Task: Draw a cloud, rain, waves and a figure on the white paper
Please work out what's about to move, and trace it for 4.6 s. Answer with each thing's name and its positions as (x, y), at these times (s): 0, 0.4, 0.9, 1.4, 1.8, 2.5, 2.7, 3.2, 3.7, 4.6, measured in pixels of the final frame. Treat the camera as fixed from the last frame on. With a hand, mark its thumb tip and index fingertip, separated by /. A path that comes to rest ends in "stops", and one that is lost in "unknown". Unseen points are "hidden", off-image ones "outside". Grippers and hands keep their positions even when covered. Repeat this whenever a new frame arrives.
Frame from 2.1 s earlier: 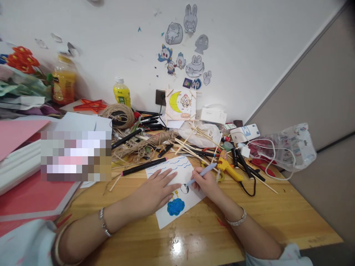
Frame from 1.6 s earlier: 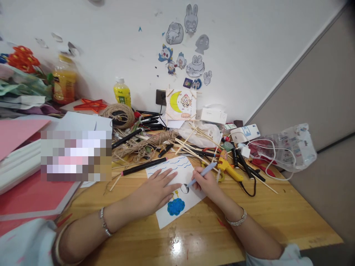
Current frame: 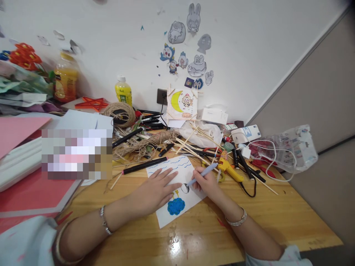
white drawing paper: (177, 191) (177, 191) (185, 212) (184, 207) (181, 210) (192, 205) (191, 209) stops
light blue pen: (202, 174) (202, 175) (207, 170) (219, 164) (219, 164) (205, 174) (199, 176) stops
left hand: (171, 194)/(181, 186) (171, 194)/(181, 186) (174, 205)/(184, 202) (174, 204)/(181, 193) (167, 194)/(177, 185) (167, 194)/(180, 181) (171, 198)/(180, 185) (171, 199)/(181, 185) (170, 199)/(179, 186) (171, 199)/(179, 188)
right hand: (190, 171)/(194, 180) (190, 172)/(194, 181) (197, 163)/(197, 170) (210, 155)/(207, 161) (212, 155)/(208, 160) (191, 169)/(196, 178) (185, 174)/(191, 183) stops

